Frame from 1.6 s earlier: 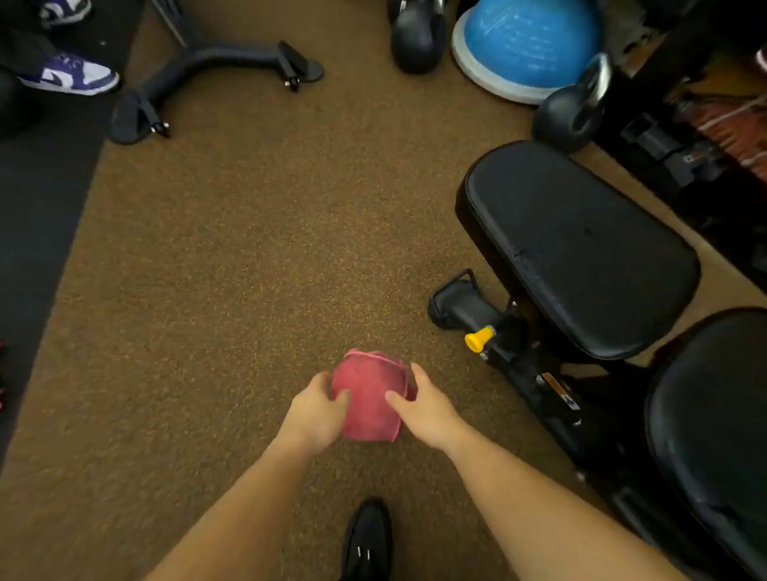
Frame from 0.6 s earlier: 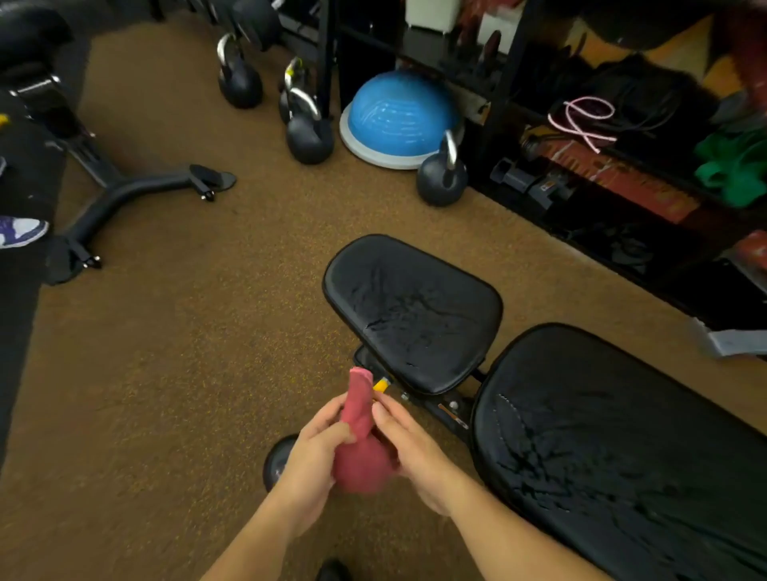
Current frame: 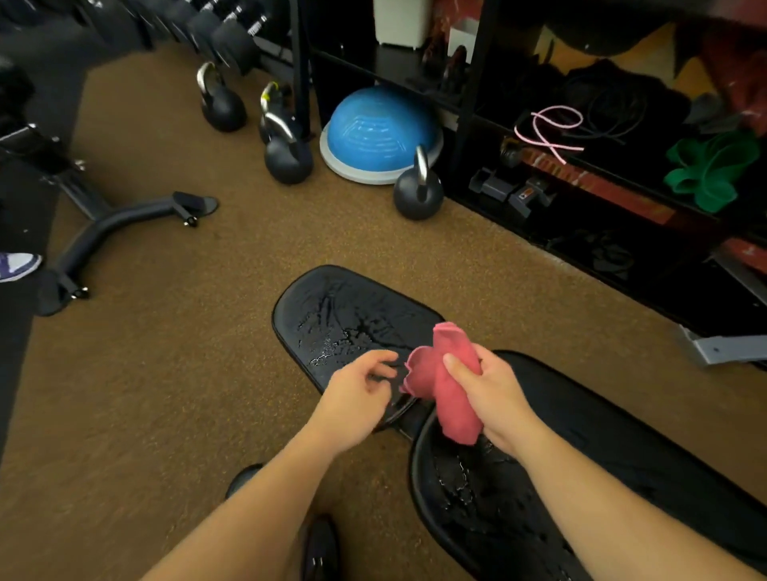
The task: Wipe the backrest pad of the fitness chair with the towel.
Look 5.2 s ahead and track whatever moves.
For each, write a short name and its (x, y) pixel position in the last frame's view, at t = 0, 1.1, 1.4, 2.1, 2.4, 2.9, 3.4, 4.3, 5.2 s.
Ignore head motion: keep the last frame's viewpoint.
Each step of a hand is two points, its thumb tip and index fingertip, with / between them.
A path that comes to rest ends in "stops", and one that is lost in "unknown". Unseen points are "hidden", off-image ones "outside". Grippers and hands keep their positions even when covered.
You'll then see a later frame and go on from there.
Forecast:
pink towel: (446, 381) (405, 305) (438, 309) (408, 307) (444, 314) (376, 291) (341, 269) (389, 297) (310, 267)
left hand: (380, 386)/(396, 361) (369, 300)/(376, 277) (369, 303)/(376, 279) (370, 300)/(376, 276) (369, 300)/(374, 276) (317, 283)/(309, 265) (304, 280)/(306, 267) (299, 285)/(293, 273) (285, 272)/(290, 267)
right hand: (444, 358)/(443, 344) (416, 321)/(407, 303) (449, 318)/(432, 304) (418, 317)/(410, 298) (447, 315)/(441, 303) (381, 292)/(374, 273) (347, 268)/(336, 262) (397, 301)/(383, 286) (310, 274)/(308, 266)

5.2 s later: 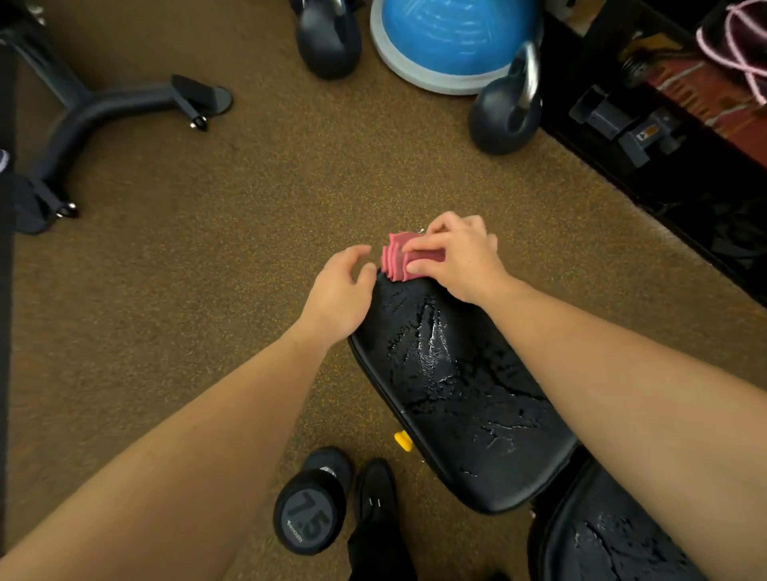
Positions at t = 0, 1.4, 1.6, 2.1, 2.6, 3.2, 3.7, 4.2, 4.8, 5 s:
pink towel: (405, 256) (383, 280) (374, 303) (424, 259) (397, 283) (400, 359) (449, 438) (532, 533) (548, 454) (511, 465)
left hand: (370, 262)/(370, 247) (369, 302)/(365, 270) (378, 337)/(348, 308) (402, 277)/(406, 236) (376, 306)/(372, 271) (408, 395)/(375, 353) (463, 477)/(425, 431) (548, 567)/(526, 519) (436, 457)/(425, 393) (435, 454)/(429, 388)
right hand: (405, 267)/(402, 253) (514, 320)/(513, 289) (524, 329)/(526, 296) (522, 328)/(523, 298) (528, 342)/(535, 300) (580, 394)/(599, 355) (585, 420)/(594, 371) (556, 499)/(530, 473) (555, 488)/(533, 439) (531, 504)/(493, 469)

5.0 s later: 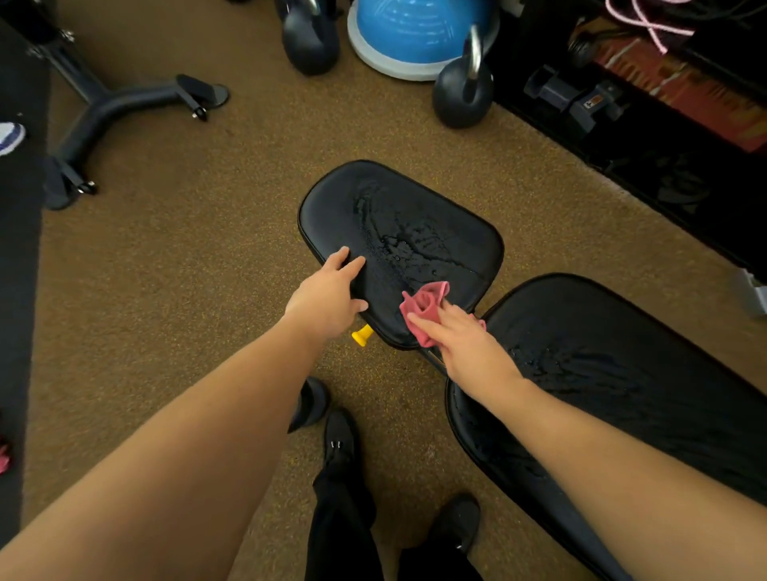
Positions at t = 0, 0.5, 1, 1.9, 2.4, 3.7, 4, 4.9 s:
pink towel: (425, 311) (403, 347) (493, 241) (426, 326) (474, 253) (453, 214) (434, 200) (383, 172)
left hand: (363, 302)/(359, 253) (363, 295)/(360, 252) (366, 294)/(346, 239) (367, 294)/(350, 238) (369, 278)/(351, 236) (329, 202)/(321, 173) stops
right hand: (444, 344)/(410, 314) (422, 360)/(386, 343) (497, 257)/(481, 245) (432, 345)/(395, 326) (491, 257)/(485, 236) (466, 218)/(459, 202) (438, 209)/(430, 183) (392, 179)/(378, 160)

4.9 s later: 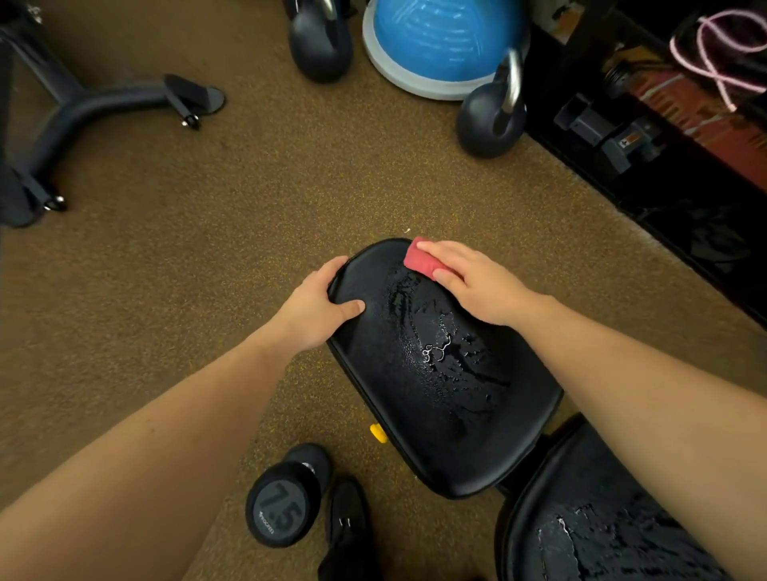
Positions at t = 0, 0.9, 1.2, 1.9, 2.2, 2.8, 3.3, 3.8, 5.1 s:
pink towel: (425, 259) (410, 251) (421, 250) (378, 237) (345, 258) (367, 272) (325, 304) (389, 393) (417, 409)
left hand: (362, 300)/(347, 255) (370, 230)/(383, 213) (407, 253)/(402, 237) (370, 230)/(375, 247) (336, 252)/(349, 260) (365, 286)/(359, 253) (321, 296)/(319, 299) (414, 415)/(376, 378) (430, 439)/(407, 394)
right hand: (436, 270)/(419, 242) (425, 250)/(414, 208) (463, 245)/(450, 224) (463, 269)/(457, 266) (470, 275)/(463, 273) (489, 308)/(497, 288) (520, 319)/(513, 298) (492, 451)/(537, 345) (513, 432)/(538, 353)

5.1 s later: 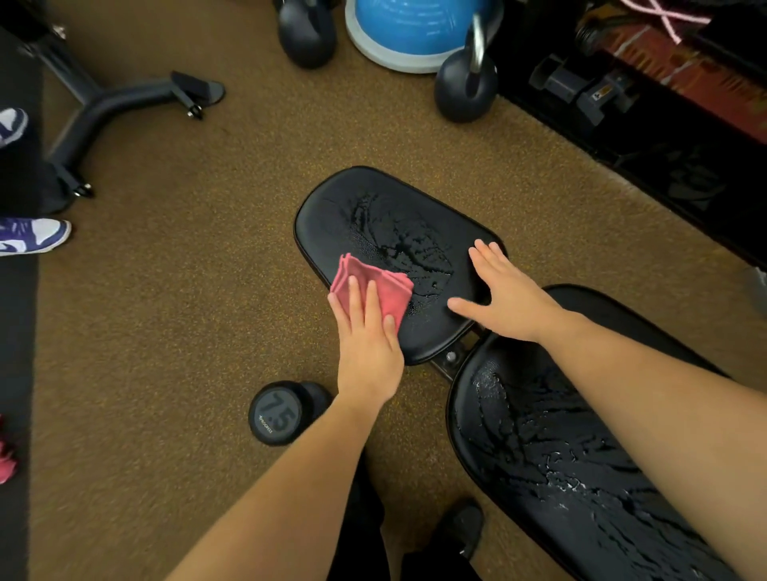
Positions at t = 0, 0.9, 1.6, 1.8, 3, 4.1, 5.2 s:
pink towel: (372, 291) (503, 281) (460, 269) (438, 291) (412, 285) (433, 253) (488, 235)
left hand: (382, 312)/(364, 283) (497, 276)/(513, 250) (373, 289)/(350, 238) (356, 278)/(349, 237) (350, 277)/(347, 234) (340, 264)/(335, 227) (342, 278)/(336, 238)
right hand: (450, 302)/(475, 244) (504, 240)/(471, 245) (447, 286)/(447, 254) (422, 311)/(418, 278) (416, 303)/(408, 273) (431, 272)/(422, 249) (484, 248)/(489, 220)

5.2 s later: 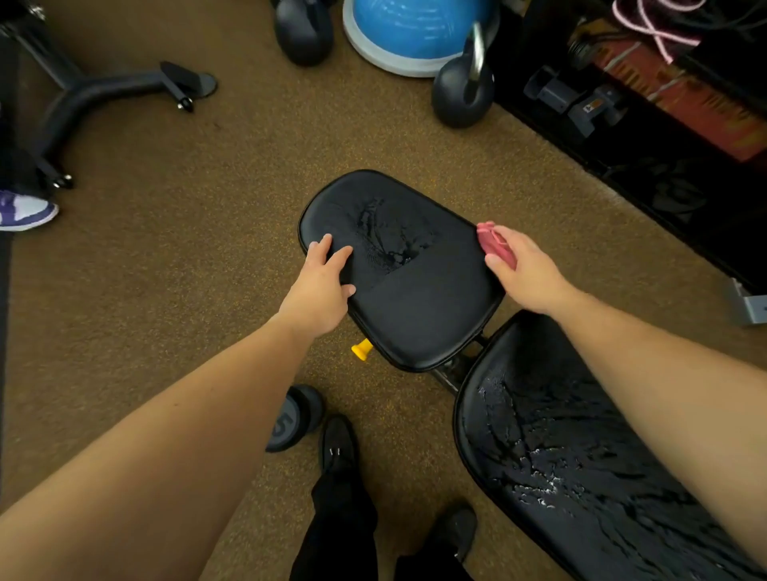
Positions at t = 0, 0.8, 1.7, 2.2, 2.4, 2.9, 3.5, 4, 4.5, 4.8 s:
pink towel: (495, 244) (399, 319) (321, 177) (373, 185) (379, 183) (347, 192) (334, 237) (369, 294) (428, 340) (475, 307)
left hand: (349, 284)/(343, 243) (353, 263)/(357, 252) (302, 149)/(306, 142) (363, 171)/(374, 179) (376, 196)/(389, 175) (345, 218)/(356, 192) (343, 267)/(350, 243) (382, 327)/(387, 300) (456, 359)/(463, 358) (443, 267)/(468, 271)
right hand: (491, 258)/(495, 230) (411, 300)/(393, 296) (395, 127)/(371, 142) (449, 230)/(443, 209) (449, 235)/(443, 210) (452, 241)/(445, 215) (473, 263)/(488, 232) (476, 266)/(490, 232) (493, 268)/(480, 251) (507, 222)/(452, 261)

